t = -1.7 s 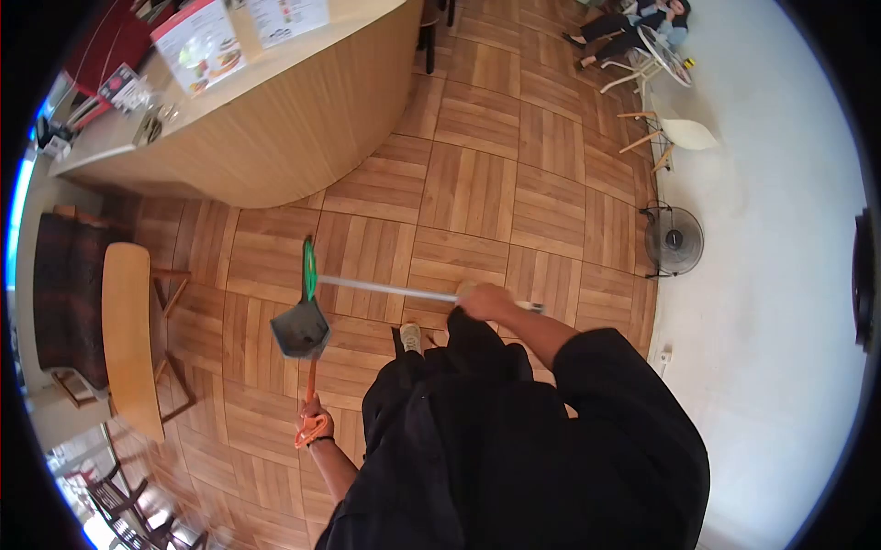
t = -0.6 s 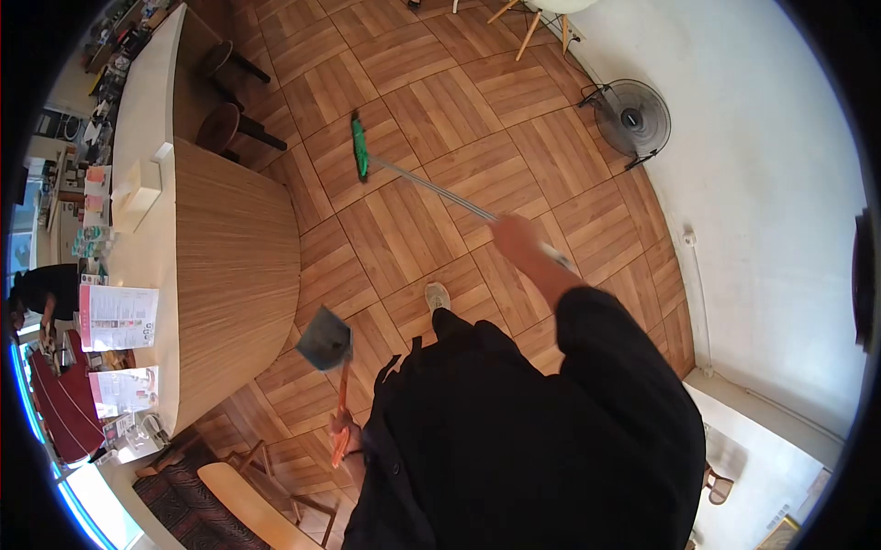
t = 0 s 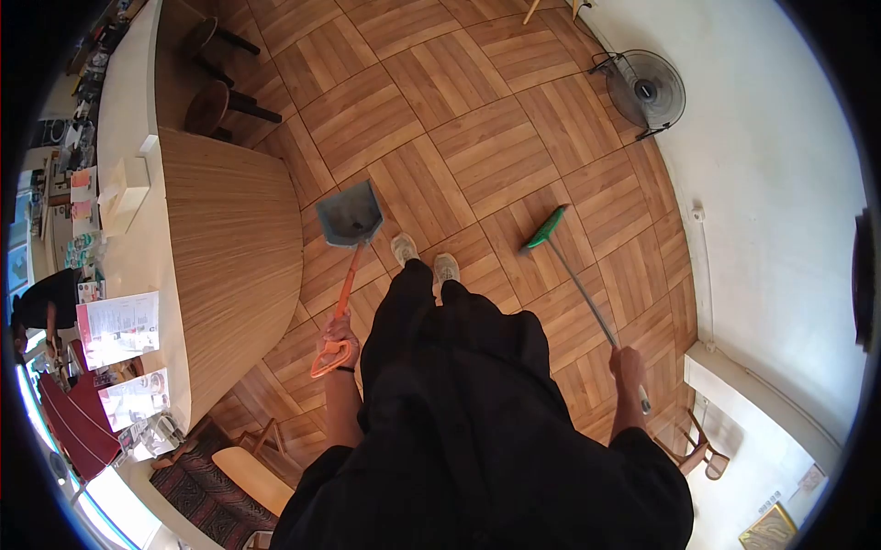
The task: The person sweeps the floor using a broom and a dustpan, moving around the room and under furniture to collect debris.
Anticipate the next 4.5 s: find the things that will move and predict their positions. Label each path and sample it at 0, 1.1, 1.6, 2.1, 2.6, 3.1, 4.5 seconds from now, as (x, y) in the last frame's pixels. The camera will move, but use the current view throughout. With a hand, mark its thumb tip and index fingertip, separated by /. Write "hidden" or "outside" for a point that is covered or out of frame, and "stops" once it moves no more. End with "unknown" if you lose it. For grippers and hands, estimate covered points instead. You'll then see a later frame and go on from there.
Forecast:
green broom with silver handle: (578, 286) (568, 70) (431, 37) (344, 3) (305, 72) (276, 153) (260, 169)
gray dustpan with orange handle: (357, 234) (317, 201) (348, 189) (341, 195) (302, 209) (295, 223) (310, 243)
left hand: (328, 316)/(345, 310) (310, 246)/(320, 236) (353, 225)/(362, 210) (356, 219)/(362, 214) (307, 229)/(312, 232) (303, 233)/(307, 238) (316, 247)/(316, 248)
right hand: (613, 344)/(621, 356) (625, 87)/(638, 95) (487, 22)/(504, 23) outside (326, 74)/(338, 78) (305, 106)/(318, 97) (291, 104)/(307, 87)

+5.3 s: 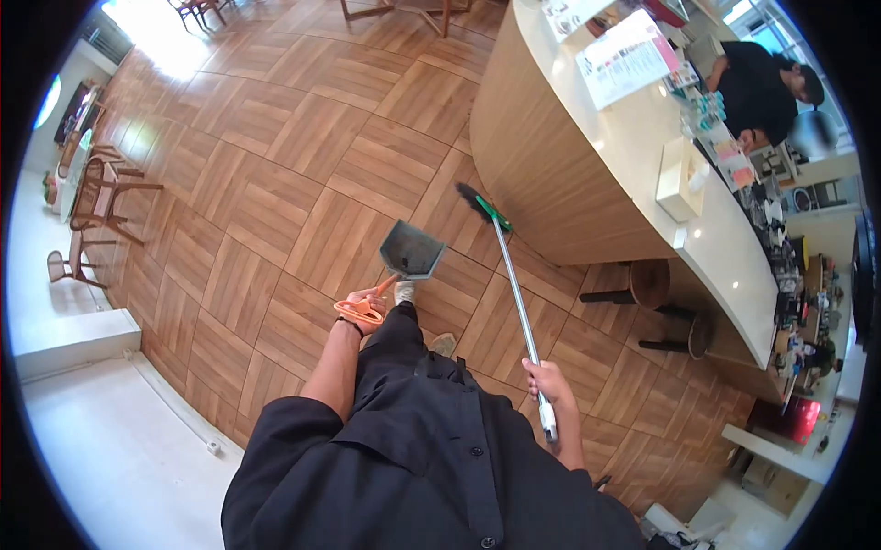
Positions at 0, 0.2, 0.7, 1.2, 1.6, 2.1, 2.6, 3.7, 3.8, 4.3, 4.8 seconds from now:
green broom with silver handle: (516, 291) (497, 274) (420, 201) (387, 140) (401, 68) outside outside outside outside outside outside
gray dustpan with orange handle: (406, 261) (376, 255) (341, 261) (338, 253) (347, 256) stops
left hand: (374, 286)/(386, 293) (346, 271)/(361, 265) (308, 243)/(308, 244) (293, 240)/(310, 240) (295, 241)/(299, 257) (323, 114)/(329, 125) (354, 19)/(356, 27) outside outside outside outside
right hand: (525, 360)/(534, 375) (505, 326)/(516, 340) (447, 246)/(455, 260) (411, 169)/(419, 180) (418, 84)/(423, 91) (445, 2)/(449, 4) outside outside outside outside outside

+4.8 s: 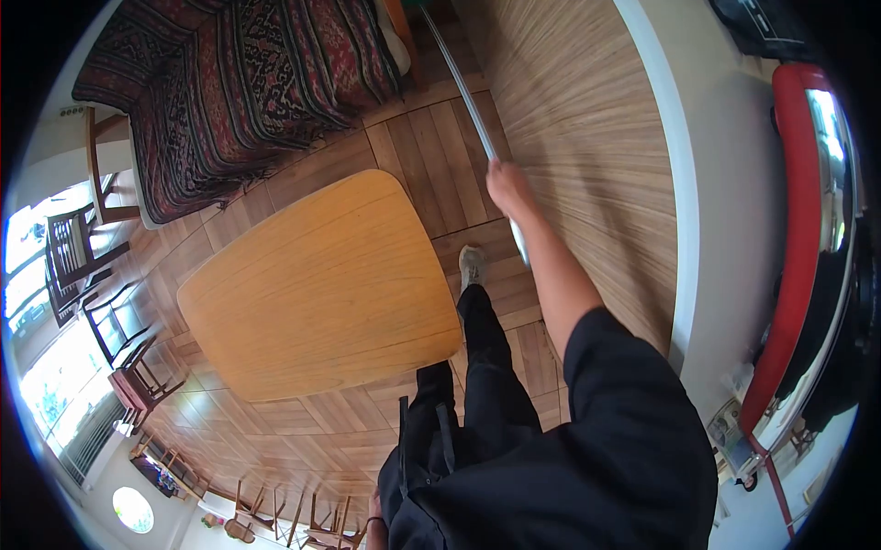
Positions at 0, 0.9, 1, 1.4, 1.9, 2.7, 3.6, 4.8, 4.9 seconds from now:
green broom with silver handle: (472, 110) (496, 316) (494, 301) (488, 324) (502, 386) (509, 480) (507, 511) (517, 534) (514, 540)
left hand: (383, 484)/(386, 481) (356, 478)/(358, 472) (353, 476)/(356, 471) (342, 481)/(345, 476) (357, 475)/(360, 468) (365, 483)/(363, 475) (359, 495)/(356, 489) (452, 509)/(443, 504) (476, 513)/(467, 509)
right hand: (496, 161)/(494, 183) (514, 388)/(511, 410) (511, 373)/(512, 383) (493, 385)/(492, 389) (511, 450)/(507, 449) (500, 525)/(494, 526) (494, 547)/(490, 547) outside outside

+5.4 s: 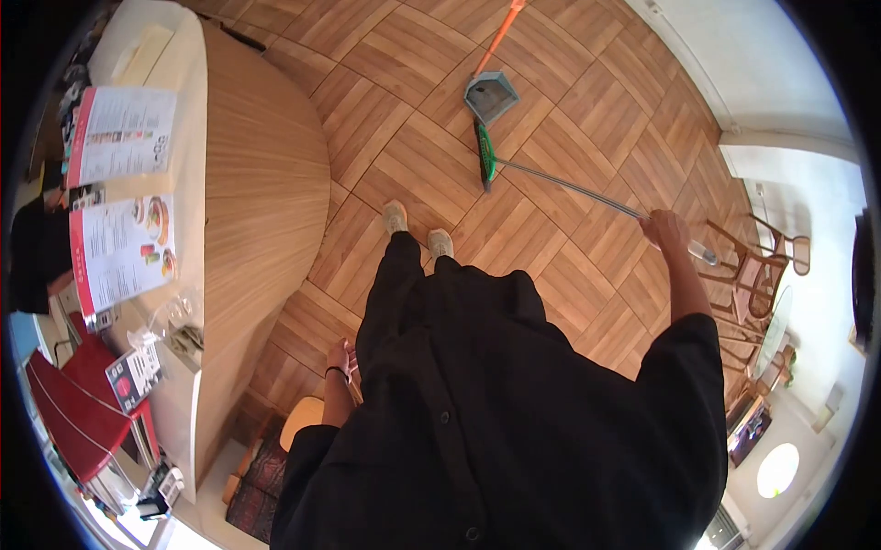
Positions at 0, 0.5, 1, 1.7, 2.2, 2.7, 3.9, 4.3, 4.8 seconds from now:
green broom with silver handle: (571, 186) (595, 204) (565, 137) (606, 147) (641, 217) (641, 238) (630, 391) (641, 427) (615, 467)
left hand: (343, 335)/(355, 342) (310, 228)/(315, 236) (301, 195)/(301, 204) (382, 171)/(379, 181) (440, 154)/(426, 165) (554, 105)/(553, 98) (764, 403)/(747, 429) (732, 446)/(731, 447) (691, 491)/(690, 490)
right hand: (642, 218)/(656, 223) (640, 247)/(653, 258) (607, 202)/(614, 220) (635, 204)/(636, 221) (653, 273)/(649, 294) (610, 289)/(594, 304) (611, 391)/(605, 389) (631, 425)/(631, 422) (627, 454)/(623, 444)

